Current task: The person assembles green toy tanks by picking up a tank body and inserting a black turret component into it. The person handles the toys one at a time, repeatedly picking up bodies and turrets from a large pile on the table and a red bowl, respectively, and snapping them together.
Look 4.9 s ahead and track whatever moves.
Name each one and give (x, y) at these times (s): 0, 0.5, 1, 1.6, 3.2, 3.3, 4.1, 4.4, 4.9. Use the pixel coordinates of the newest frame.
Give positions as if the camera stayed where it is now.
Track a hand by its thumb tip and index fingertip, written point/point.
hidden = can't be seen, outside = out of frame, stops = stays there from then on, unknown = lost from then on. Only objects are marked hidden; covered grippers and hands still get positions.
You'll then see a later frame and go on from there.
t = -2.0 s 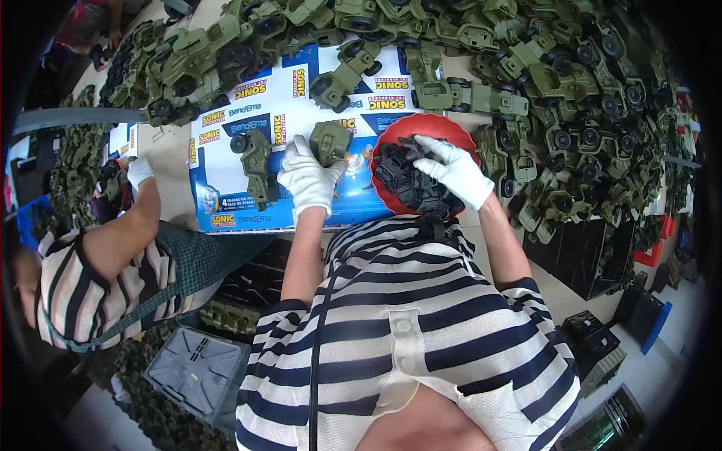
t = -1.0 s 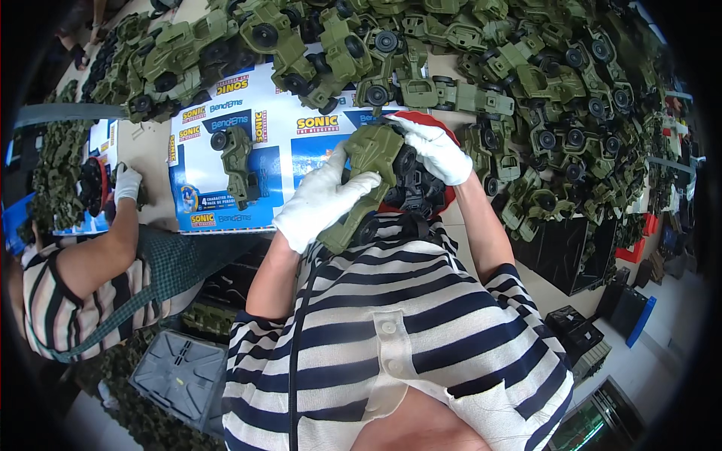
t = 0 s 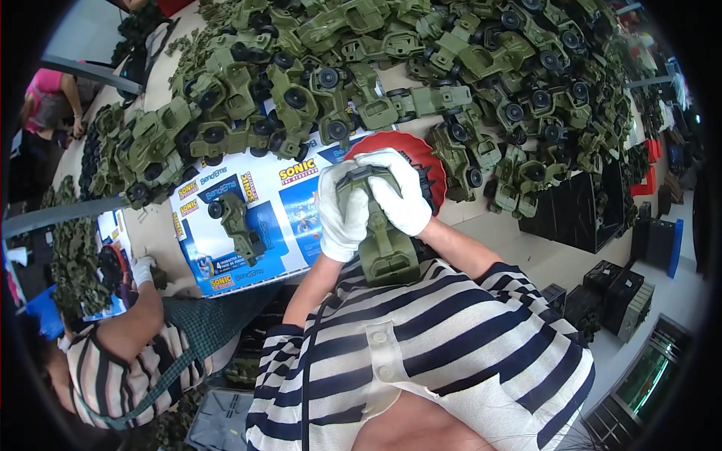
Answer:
green toy vehicle body: (381, 225) (364, 182) hidden hidden hidden hidden hidden hidden hidden
green toy vehicle body: (237, 225) (237, 225) (236, 225) (282, 229) (338, 221) (341, 224) (353, 222) (352, 223) (368, 222)
small black plastic part: (359, 175) (329, 138) hidden hidden hidden hidden hidden hidden hidden
small black plastic part: hidden hidden hidden (363, 182) (363, 147) (361, 152) (358, 154) (354, 156) (354, 164)
left hand: (366, 191)/(349, 167) (339, 179)/(305, 134) (234, 213)/(223, 200) (294, 213)/(277, 199) (353, 215)/(320, 174) (355, 220)/(330, 176) (362, 216)/(349, 182) (362, 213)/(351, 181) (369, 208)/(339, 155)
right hand: (369, 187)/(363, 162) (384, 205)/(375, 177) (511, 150)/(522, 139) (365, 199)/(361, 174) (364, 159)/(352, 139) (367, 160)/(352, 141) (378, 157)/(359, 145) (378, 160)/(357, 150) (372, 180)/(355, 157)

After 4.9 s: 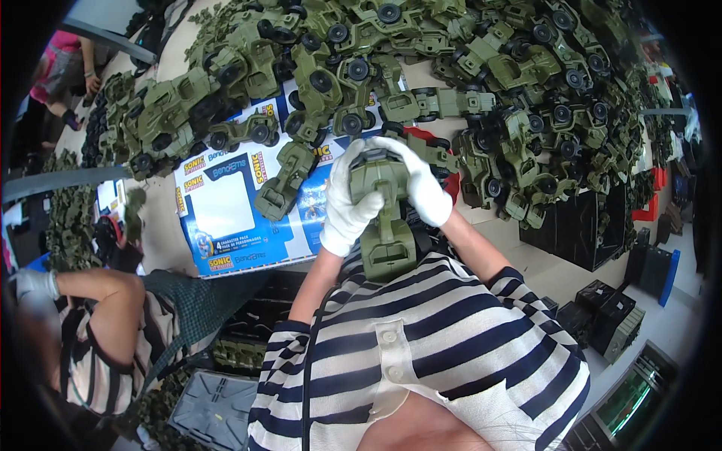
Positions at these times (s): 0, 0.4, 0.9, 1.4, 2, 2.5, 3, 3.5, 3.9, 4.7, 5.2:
green toy vehicle body: (382, 216) (376, 208) (546, 177) hidden hidden hidden hidden hidden hidden hidden hidden
green toy vehicle body: (287, 179) (287, 179) (278, 177) (276, 186) (295, 215) (293, 219) (277, 224) (299, 223) (359, 217) (366, 224) (377, 209)
green toy vehicle body: (432, 152) (432, 152) (432, 152) (432, 152) (400, 150) (518, 131) (317, 199) (307, 182) stops
small black plastic part: (376, 156) (360, 148) hidden hidden hidden hidden hidden hidden hidden hidden hidden
left hand: (389, 202)/(360, 145) (369, 167)/(343, 140) (289, 188)/(276, 174) (288, 188)/(263, 168) (297, 206)/(283, 182) (302, 207)/(282, 181) (286, 211)/(267, 195) (315, 222)/(281, 180) (374, 226)/(362, 163) (381, 215)/(371, 169) (400, 203)/(351, 153)
right hand: (391, 174)/(377, 148) (381, 179)/(384, 145) (554, 180)/(542, 167) (663, 91)/(657, 87) (412, 177)/(418, 134) (495, 135)/(473, 122) (321, 192)/(324, 190) (369, 162)/(379, 142) (386, 151)/(366, 140) (400, 162)/(377, 151) (396, 143)/(373, 142)

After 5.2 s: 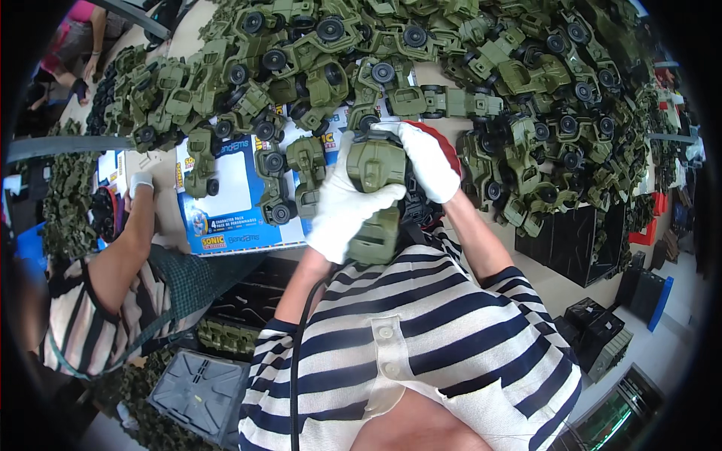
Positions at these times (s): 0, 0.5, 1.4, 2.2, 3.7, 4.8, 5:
green toy vehicle body: (376, 197) (378, 212) (602, 166) hidden hidden hidden hidden
green toy vehicle body: (274, 186) (274, 186) hidden (271, 181) (264, 187) (253, 196) (253, 199)
small black plastic part: (377, 136) (375, 152) hidden hidden hidden hidden hidden
left hand: (399, 193)/(356, 140) (379, 202)/(363, 142) (281, 138)/(267, 128) (293, 180)/(259, 158) (265, 205)/(256, 169) (250, 186)/(236, 182) (248, 190)/(241, 186)
right hand: (401, 133)/(378, 131) (376, 180)/(379, 143) (604, 178)/(601, 160) (526, 130)/(530, 117) (603, 31)/(604, 34) (604, 57)/(608, 58) (476, 119)/(479, 112)

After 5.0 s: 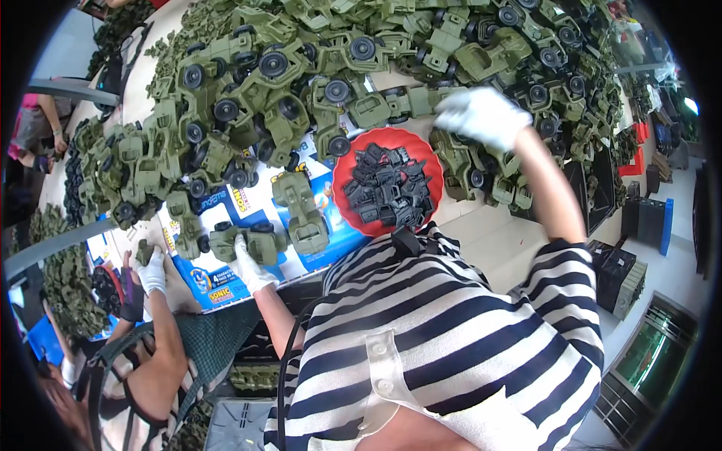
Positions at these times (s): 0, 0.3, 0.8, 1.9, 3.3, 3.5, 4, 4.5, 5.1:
green toy vehicle body: (245, 245) (250, 271) (304, 233) (360, 210) (379, 223) (379, 223) (382, 221) (396, 226) (382, 235)
small black plastic part: hidden (368, 153) (369, 149) (390, 170) (395, 137) (392, 138) (390, 139) (386, 164) hidden
left hand: (238, 239)/(230, 237) (246, 264)/(236, 252) (295, 230)/(303, 213) (350, 205)/(349, 182) (400, 217)/(382, 161) (399, 215)/(383, 162) (400, 211)/(385, 163) (402, 225)/(362, 146) (357, 180)/(346, 155)
right hand: (443, 117)/(444, 107) (361, 160)/(375, 150) (363, 159)/(363, 145) (395, 185)/(379, 158) (419, 148)/(391, 132) (416, 150)/(390, 134) (417, 147)/(389, 135) (408, 152)/(380, 151) (367, 181)/(372, 145)

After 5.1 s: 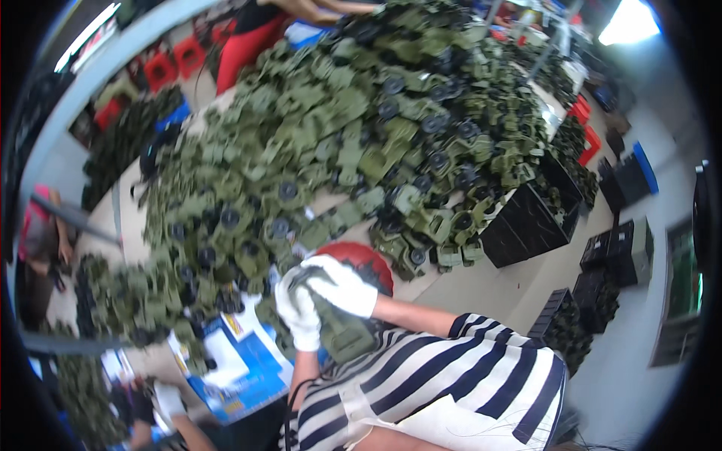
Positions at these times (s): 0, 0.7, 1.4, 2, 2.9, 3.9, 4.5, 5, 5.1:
green toy vehicle body: (336, 324) (330, 282) (474, 147) hidden hidden hidden hidden hidden hidden
green toy vehicle body: hidden hidden hidden (225, 356) (261, 348) (232, 369) (315, 313) (321, 315) (324, 314)
small black plastic part: hidden hidden hidden hidden hidden (336, 250) (307, 259) (322, 246) (326, 250)
left hand: (303, 287)/(295, 272) (305, 263)/(286, 242) (222, 320)/(209, 320) (241, 341)/(214, 353) (256, 366)/(243, 342) (246, 359)/(237, 353) (327, 308)/(313, 282) (331, 311)/(315, 278) (332, 308)/(316, 276)
right hand: (314, 286)/(311, 260) (343, 307)/(336, 271) (473, 155)/(466, 137) (478, 130)/(485, 125) (344, 274)/(348, 265) (338, 254)/(336, 245) (315, 258)/(303, 249) (334, 259)/(316, 244) (334, 256)/(318, 243)

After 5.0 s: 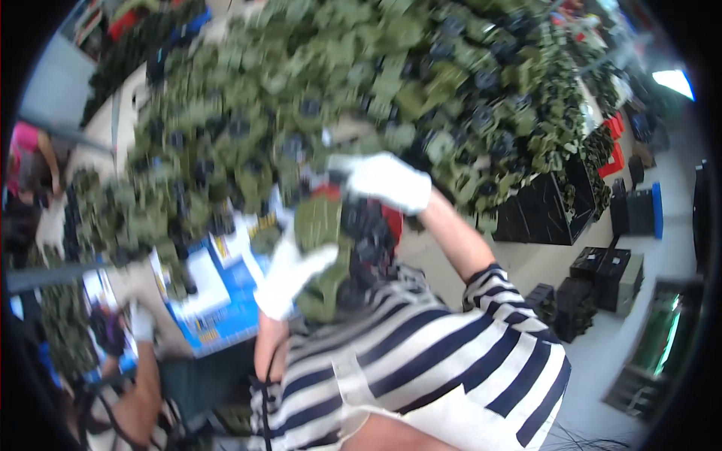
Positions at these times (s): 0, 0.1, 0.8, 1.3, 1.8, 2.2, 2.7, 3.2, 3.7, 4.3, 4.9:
green toy vehicle body: (267, 240) (267, 240) (267, 240) (267, 240) (267, 240) (267, 240) (267, 240) (267, 240) (280, 261) (271, 246) (271, 265)
green toy vehicle body: (323, 257) (327, 258) (329, 259) (345, 255) (340, 264) (340, 272) (318, 222) hidden hidden hidden hidden
small black plastic part: (337, 177) (341, 183) (333, 190) (332, 196) (322, 208) (321, 215) hidden hidden hidden hidden hidden
left hand: (335, 255)/(322, 213) (338, 253)/(325, 211) (341, 248)/(331, 212) (362, 241)/(330, 204) (329, 246)/(314, 200) (329, 232)/(312, 213) (284, 190)/(268, 171) (243, 202)/(223, 197) (283, 252)/(243, 238) (263, 263)/(249, 236) (284, 265)/(264, 243)
right hand: (349, 195)/(331, 173) (351, 191)/(332, 172) (350, 199)/(327, 185) (346, 191)/(330, 192) (333, 233)/(326, 199) (333, 233)/(323, 207) (346, 258)/(337, 211) (555, 12)/(548, 13) (363, 225)/(371, 195) (391, 212)/(390, 206) (350, 199)/(347, 180)

